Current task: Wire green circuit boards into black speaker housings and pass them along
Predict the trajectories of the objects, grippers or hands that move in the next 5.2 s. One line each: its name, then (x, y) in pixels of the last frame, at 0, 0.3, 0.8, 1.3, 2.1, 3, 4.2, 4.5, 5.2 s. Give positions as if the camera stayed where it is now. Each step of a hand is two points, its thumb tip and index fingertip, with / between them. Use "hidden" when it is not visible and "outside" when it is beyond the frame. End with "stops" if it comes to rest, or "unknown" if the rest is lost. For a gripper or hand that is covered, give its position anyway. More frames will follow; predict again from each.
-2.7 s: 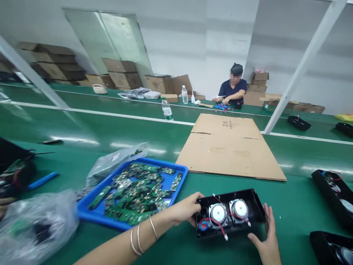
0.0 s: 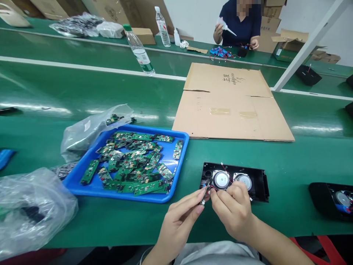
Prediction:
green circuit board: (206, 191) (204, 196) (206, 196) (205, 195) (210, 199) (217, 185) (216, 190) (217, 188) (223, 184)
left hand: (202, 205)/(205, 195) (199, 209)/(200, 199) (202, 211)/(206, 201) (204, 210)/(206, 197) (217, 206)/(213, 193) (221, 189)/(221, 178) (221, 195)/(220, 186) (221, 192)/(219, 182) (227, 190)/(225, 179)
right hand: (215, 198)/(208, 195) (215, 203)/(206, 195) (219, 205)/(208, 196) (215, 198)/(207, 193) (245, 192)/(240, 190) (230, 184)/(227, 189) (222, 165)/(220, 164) (233, 169)/(230, 174) (233, 187)/(229, 192)

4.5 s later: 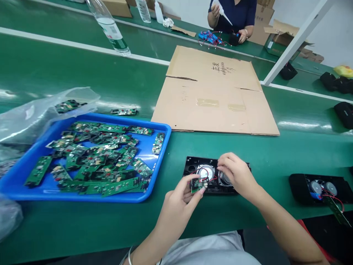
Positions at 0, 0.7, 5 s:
green circuit board: (199, 185) (206, 180) hidden
left hand: (203, 188)/(201, 178) (209, 186)/(209, 174) unknown
right hand: (217, 164)/(214, 169) (217, 182)/(213, 187) (232, 154)/(232, 154)

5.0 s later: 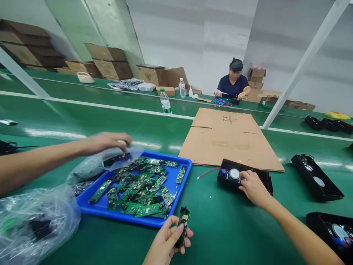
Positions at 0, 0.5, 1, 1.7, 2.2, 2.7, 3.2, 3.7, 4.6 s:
black speaker housing: (244, 177) (238, 192) stops
green circuit board: hidden (177, 215) (175, 210) (191, 206) (195, 203) (197, 198) (201, 207) (212, 200) (229, 191)
right hand: (239, 185)/(240, 186) (207, 205)/(199, 199) (195, 202)/(190, 208) (201, 200)/(196, 210) (204, 201)/(198, 208) (204, 201)/(198, 206) (219, 198)/(213, 200) (248, 198)/(243, 199) (237, 190)/(234, 194)

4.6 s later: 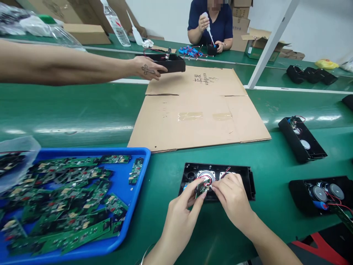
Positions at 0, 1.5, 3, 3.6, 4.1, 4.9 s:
green circuit board: (202, 188) (201, 192) (207, 183) (207, 182) (208, 189) (204, 190)
left hand: (205, 194)/(205, 180) (202, 197)/(202, 186) (210, 189)/(210, 175) (208, 189)/(214, 175) (206, 193)/(214, 182) (205, 194)/(209, 185)
right hand: (214, 185)/(210, 189) (227, 175)/(223, 169) (219, 190)/(215, 196) (217, 192)/(212, 194) (217, 190)/(211, 192) (229, 203)/(230, 162)

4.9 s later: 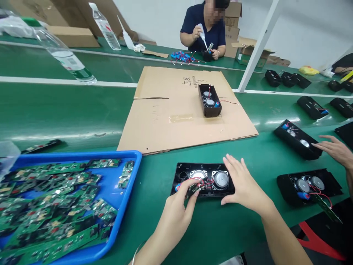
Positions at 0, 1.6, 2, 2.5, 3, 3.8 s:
black speaker housing: (205, 180) (295, 145) stops
black speaker housing: (210, 100) (207, 116) (199, 182) stops
green circuit board: (42, 146) (42, 146) (42, 146) (54, 142) (64, 139) (116, 199)
left hand: (195, 191)/(199, 183) (199, 121)/(200, 125) (163, 181)/(179, 173) (86, 122)/(90, 121) (75, 123)/(67, 132) (122, 204)/(132, 194)
right hand: (220, 199)/(220, 160) (288, 143)/(299, 138) (235, 150)/(231, 141) (218, 142)/(218, 133) (218, 142)/(218, 133) (139, 256)/(133, 257)

